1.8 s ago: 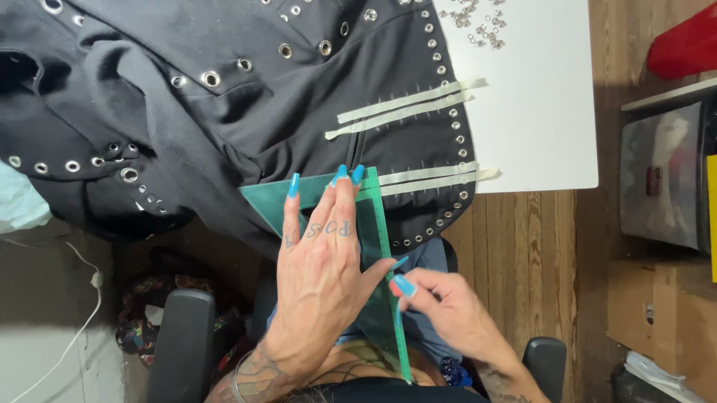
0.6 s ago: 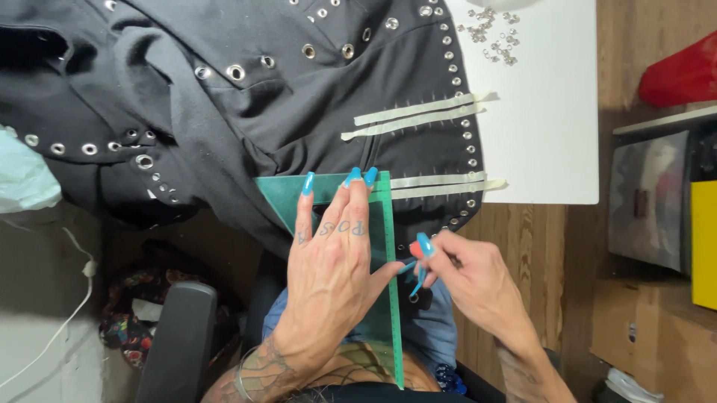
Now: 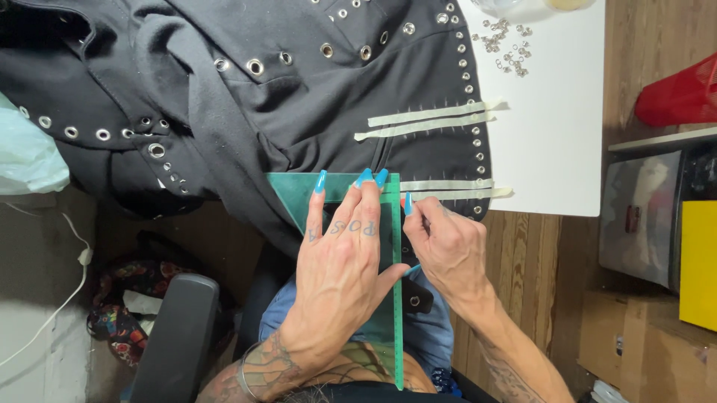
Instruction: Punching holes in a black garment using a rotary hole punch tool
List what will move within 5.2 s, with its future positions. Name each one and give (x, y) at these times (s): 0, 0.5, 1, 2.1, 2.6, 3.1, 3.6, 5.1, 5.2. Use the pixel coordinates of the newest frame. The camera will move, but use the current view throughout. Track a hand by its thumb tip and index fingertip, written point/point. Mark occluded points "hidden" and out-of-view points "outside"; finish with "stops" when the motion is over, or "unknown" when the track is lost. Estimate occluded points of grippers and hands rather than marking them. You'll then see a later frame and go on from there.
green transparent set square: (364, 241) (366, 241) (377, 223) (369, 200) (369, 198) (366, 202) (363, 207) (362, 197) (365, 201)
small red tailor's chalk: (403, 204) (424, 135) (350, 91) (454, 149) (462, 145) (459, 151) (457, 155) (504, 100) (520, 91)
left hand: (402, 273)/(377, 188) (406, 272)/(376, 184) (411, 253)/(384, 169) (399, 240)/(389, 158) (396, 242)/(389, 160) (396, 243)/(387, 158) (397, 239)/(382, 161) (376, 232)/(361, 144) (376, 226)/(356, 141)
right hand: (415, 205)/(420, 221) (434, 136)/(420, 145) (351, 89)/(379, 109) (457, 148)/(446, 165) (467, 146)/(449, 162) (464, 149)/(448, 165) (463, 153)/(447, 164) (513, 103)/(510, 126) (520, 95)/(521, 124)

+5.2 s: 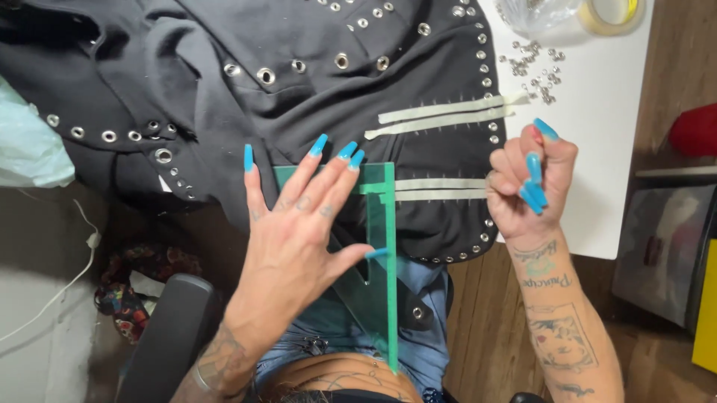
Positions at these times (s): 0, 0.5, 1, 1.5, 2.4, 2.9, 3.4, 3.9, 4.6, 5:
green transparent set square: (358, 229) (365, 267) (347, 250) (340, 257) (344, 257) (368, 245) (391, 207) (321, 232) (669, 234) outside
small red tailor's chalk: (536, 132) (462, 183) (417, 215) (418, 215) (433, 210) (567, 177) stops
left hand: (369, 255)/(355, 167) (359, 224)/(355, 220) (368, 213)/(385, 160) (370, 197)/(396, 180) (375, 201)/(400, 176) (377, 220)/(365, 184) (321, 55)/(293, 70) (230, 223)/(207, 235) (418, 259)/(425, 206) (358, 248)/(360, 205)
right hand: (537, 131)/(535, 164) (484, 192)/(463, 195) (418, 208)/(460, 223) (430, 209)/(454, 225) (436, 209)/(456, 231) (579, 174)/(597, 219) (626, 162)/(600, 203) (633, 269)/(589, 255) (643, 342)/(633, 353) (685, 288)/(657, 273)

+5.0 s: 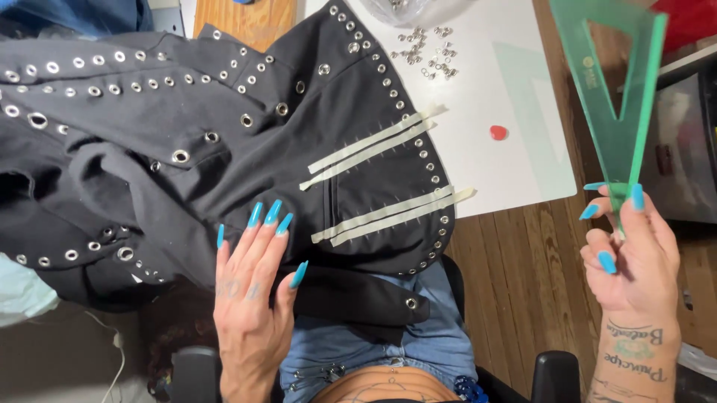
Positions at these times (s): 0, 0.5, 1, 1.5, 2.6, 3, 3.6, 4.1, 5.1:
black garment with metal eyelets: (213, 174) (213, 174) (213, 174) (213, 174) (213, 174) (213, 174) (213, 174) (254, 164) (365, 279)
green transparent set square: (613, 84) (712, 212) outside outside outside outside (594, 36) stops
left hand: (291, 273)/(283, 234) (277, 242)/(277, 207) (272, 265)/(276, 228) (270, 265)/(273, 227) (278, 216)/(270, 195) (294, 190)/(281, 175) (284, 209)/(269, 188) outside (127, 165)/(123, 154)
right hand: (629, 198)/(603, 192) (652, 272)/(631, 260) (709, 319)/(685, 295) (710, 330)/(685, 310) outside (632, 4)/(611, 26) (565, 24)/(587, 51) (447, 156)/(448, 149) (484, 376)/(449, 364)

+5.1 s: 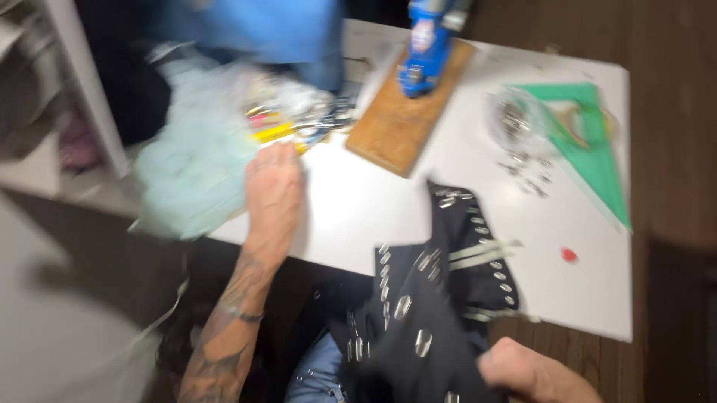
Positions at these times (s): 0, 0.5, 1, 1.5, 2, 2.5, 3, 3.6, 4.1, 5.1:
black garment with metal eyelets: (420, 308) (434, 342) (447, 349) (447, 349) (447, 349) (440, 346) (436, 352) (474, 301) (553, 299) (478, 314)
yellow-handled rotary hole punch: (300, 129) (332, 140) (351, 123) (614, 402) outside outside outside outside outside outside
left hand: (290, 166)/(292, 158) (307, 173)/(303, 158) (316, 152)/(310, 143) outside/(508, 390) (415, 259)/(409, 252) (390, 298)/(378, 309) (413, 312)/(399, 340) (520, 224)/(547, 106) outside (449, 284)/(459, 281)
right hand: outside/(464, 394) outside/(461, 396) outside/(530, 395) outside/(482, 346) outside outside outside/(504, 378) outside outside outside/(565, 398)

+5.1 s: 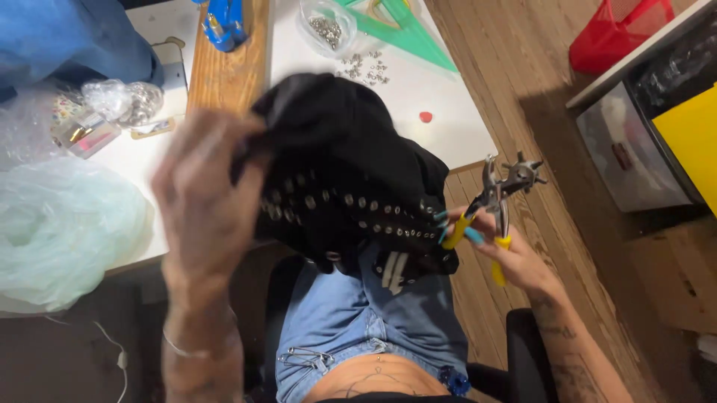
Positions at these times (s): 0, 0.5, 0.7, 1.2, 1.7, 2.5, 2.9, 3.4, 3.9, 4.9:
black garment with metal eyelets: (347, 179) (334, 153) (330, 144) (320, 125) (320, 125) (277, 30) (295, 111) (300, 123) (294, 99) (304, 134)
yellow-handled rotary hole punch: (491, 207) (471, 205) (468, 213) (426, 168) (363, 153) outside (446, 136) (453, 157) (463, 66) (479, 144)
right hand: (468, 238)/(451, 208) (459, 238)/(439, 220) (453, 247)/(435, 234) (412, 213)/(393, 199) (369, 196)/(362, 200) outside (446, 183)/(411, 178) (442, 199)/(422, 177) (471, 87)/(431, 63) (478, 167)/(454, 161)

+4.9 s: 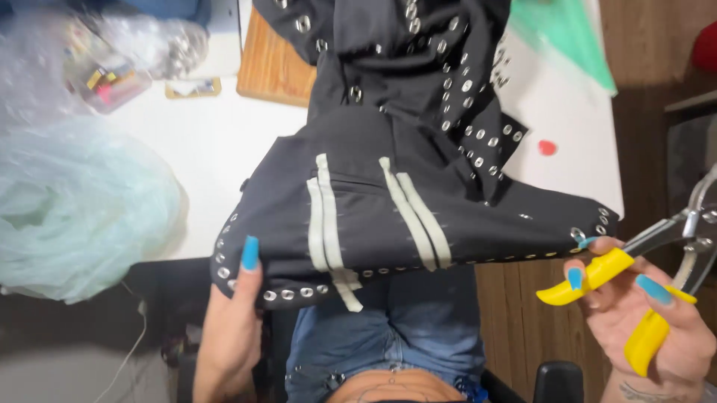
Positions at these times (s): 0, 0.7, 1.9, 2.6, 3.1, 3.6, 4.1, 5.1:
black garment with metal eyelets: (398, 146) (399, 169) (396, 187) (398, 183) (400, 165) (418, 120) (410, 190) (383, 181)
yellow-handled rotary hole punch: (661, 252) (639, 326) (415, 372) (421, 348) (414, 332) (437, 323) (422, 396) (392, 343)
left hand: (249, 248)/(250, 221) (321, 278)/(316, 238) (343, 319)/(343, 283) (355, 315)/(349, 275) (360, 285)/(373, 258) (384, 246)/(365, 209) (345, 329)/(353, 292) (348, 322)/(336, 310)
right hand: (652, 289)/(602, 248) (601, 322)/(583, 289) outside/(391, 395) (410, 385)/(398, 361) (404, 355)/(394, 336) (443, 361)/(423, 337) outside/(392, 399) (374, 375)/(365, 352)

